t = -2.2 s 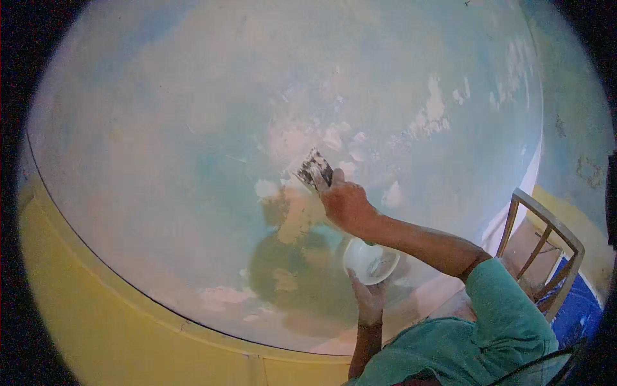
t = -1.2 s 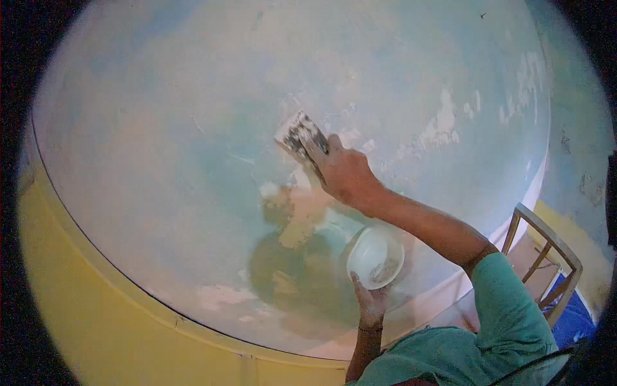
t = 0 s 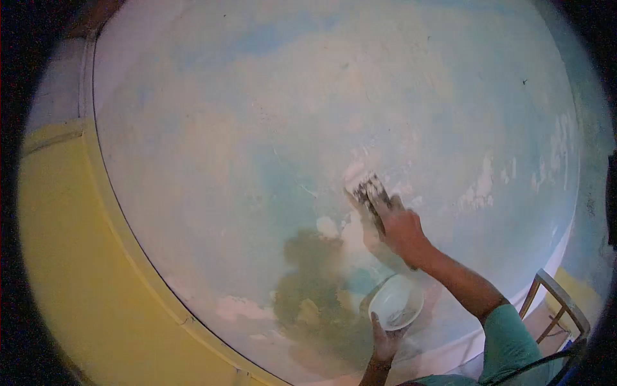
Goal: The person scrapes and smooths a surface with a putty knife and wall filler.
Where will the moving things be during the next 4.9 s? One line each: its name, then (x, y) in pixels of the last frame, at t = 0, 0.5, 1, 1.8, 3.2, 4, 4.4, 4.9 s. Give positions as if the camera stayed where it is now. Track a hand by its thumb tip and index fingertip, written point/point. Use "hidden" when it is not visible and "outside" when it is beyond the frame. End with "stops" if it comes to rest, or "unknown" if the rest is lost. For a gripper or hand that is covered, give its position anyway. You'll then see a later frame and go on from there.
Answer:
metal putty knife: (374, 197) (383, 211) (376, 185) (358, 171) (362, 192) (362, 182) (334, 163) (364, 205)
white plastic filler tub: (396, 303) (398, 301) (397, 301) (387, 290) (371, 291) (377, 292) (375, 289) (379, 296)
left hand: (372, 313)/(391, 303) (372, 311)/(390, 300) (373, 313)/(390, 303) (360, 298)/(380, 290) (344, 302)/(364, 290) (349, 300)/(370, 289) (348, 298)/(371, 289) (352, 306)/(370, 295)
right hand: (379, 222)/(376, 197) (392, 239)/(386, 215) (389, 201)/(378, 186) (373, 197)/(360, 173) (373, 216)/(360, 195) (374, 207)/(362, 184) (345, 185)/(337, 161) (372, 231)/(372, 218)

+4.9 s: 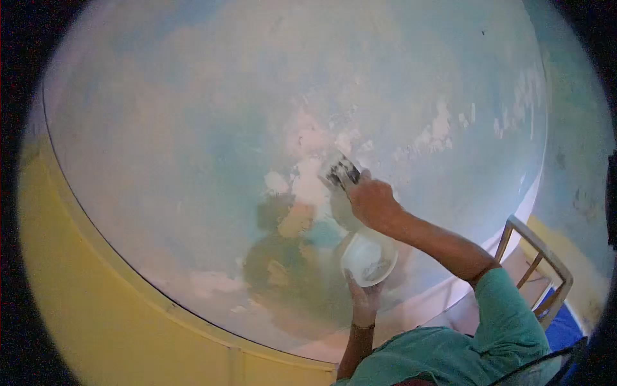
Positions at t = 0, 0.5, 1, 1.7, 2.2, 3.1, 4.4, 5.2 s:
metal putty knife: (345, 174) (324, 150) (367, 245) (378, 266) (381, 263) (390, 245) (367, 249) (377, 263)
white plastic filler tub: (369, 258) (369, 258) (358, 263) (365, 260) (358, 254) (348, 258) (392, 289) (396, 299)
left hand: (347, 271)/(360, 257) (346, 269)/(360, 256) (341, 270)/(354, 259) (338, 275)/(353, 258) (336, 269)/(347, 257) (324, 265)/(335, 258) (370, 266)/(376, 271) (374, 274)/(378, 284)
right hand: (356, 198)/(354, 185) (333, 175)/(333, 168) (371, 262)/(369, 235) (377, 269)/(371, 260) (381, 259)/(380, 271) (391, 244)/(387, 250) (378, 255)/(375, 258) (393, 234)/(388, 239)

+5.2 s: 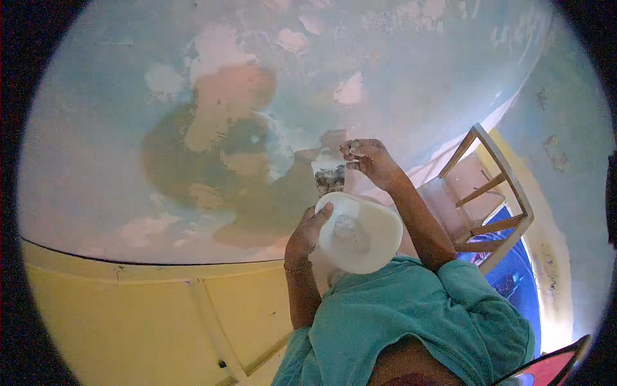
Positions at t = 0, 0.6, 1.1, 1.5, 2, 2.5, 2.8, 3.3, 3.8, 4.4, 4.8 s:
metal putty knife: (331, 182) (329, 184) (328, 183) (329, 183) (327, 183) (323, 181) (324, 182) (325, 182) (325, 184) (329, 184) (331, 201)
white plastic filler tub: (360, 233) (355, 232) (355, 232) (356, 231) (354, 231) (347, 227) (348, 229) (345, 231) (344, 232) (350, 232) (342, 253)
left hand: (329, 202)/(334, 208) (327, 202)/(338, 210) (326, 203)/(338, 210) (325, 202)/(331, 209) (319, 199)/(331, 209) (318, 200)/(322, 206) (317, 203)/(319, 206) (317, 202)/(317, 206) (319, 204)/(325, 207) (321, 206)/(329, 208) (319, 233)/(318, 225)
right hand: (353, 145)/(346, 150) (341, 161)/(343, 160) (332, 166)/(336, 163) (335, 167)/(332, 163) (337, 167)/(339, 157) (361, 169)/(344, 158) (354, 183)/(345, 170) (351, 182)/(345, 170) (347, 188)/(340, 174) (331, 186)/(327, 168) (327, 207)/(313, 177)

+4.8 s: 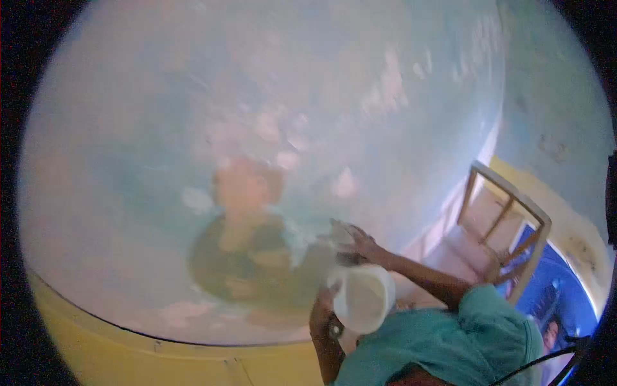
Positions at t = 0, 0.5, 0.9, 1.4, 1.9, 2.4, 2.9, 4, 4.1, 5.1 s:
metal putty knife: (347, 261) (346, 256) (341, 255) (333, 317) (327, 317) (327, 318) (329, 312) stops
white plastic filler tub: (362, 298) (364, 292) (364, 285) (357, 263) (344, 275) stops
left hand: (341, 284)/(341, 282) (344, 284)/(349, 274) (337, 276)/(349, 275) (324, 259)/(334, 255) (313, 271)/(328, 268) (316, 270)/(330, 270) stops
right hand: (345, 265)/(330, 245) (327, 186)/(304, 170) (303, 132)/(281, 100) (291, 142)/(264, 120) (277, 161)/(249, 139) (274, 157)/(245, 140) (271, 148)/(244, 131) (262, 151)/(250, 141) (262, 152)/(248, 142) (273, 160)/(257, 148)

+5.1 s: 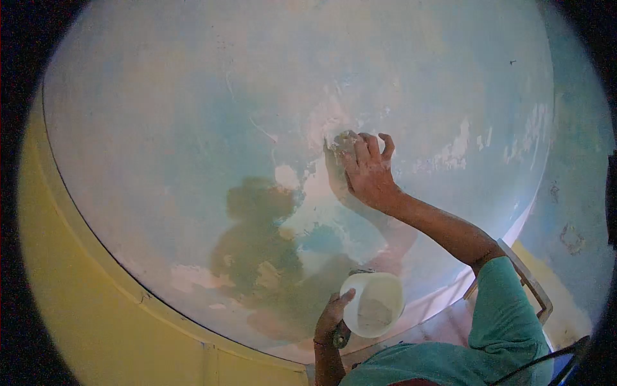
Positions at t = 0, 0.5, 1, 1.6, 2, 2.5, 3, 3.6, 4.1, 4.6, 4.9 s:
metal putty knife: (342, 332) (343, 332) (343, 330) (345, 330) (345, 330) (348, 324) stops
white plastic filler tub: (373, 304) (374, 303) (374, 303) (376, 302) (375, 302) (375, 291) stops
left hand: (351, 289)/(356, 294) (351, 289)/(357, 292) (352, 288)/(359, 292) (357, 287)/(364, 291) (357, 288)/(364, 289) (353, 280)/(361, 285) (357, 278)/(361, 282) (359, 279)/(366, 284) (356, 280)/(361, 286) stops
right hand: (352, 167)/(344, 149) (334, 176)/(336, 149) (331, 179)/(339, 160) (334, 181)/(338, 155) (331, 183)/(335, 149) (330, 183)/(333, 143) (330, 182)/(329, 140) (332, 178)/(335, 141) (328, 178)/(336, 148) (328, 171)/(331, 131) (326, 170)/(331, 133)

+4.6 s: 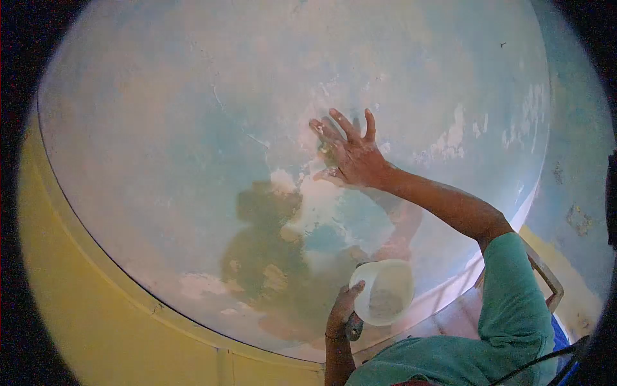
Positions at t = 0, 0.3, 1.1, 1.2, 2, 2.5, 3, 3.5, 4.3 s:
right hand: (321, 176)/(320, 136) (319, 175)/(320, 138) (331, 184)/(329, 149) (330, 182)/(329, 140) (335, 176)/(325, 141) (342, 180)/(336, 143) (332, 179)/(330, 138) (328, 175)/(322, 137) (333, 199)/(317, 161)

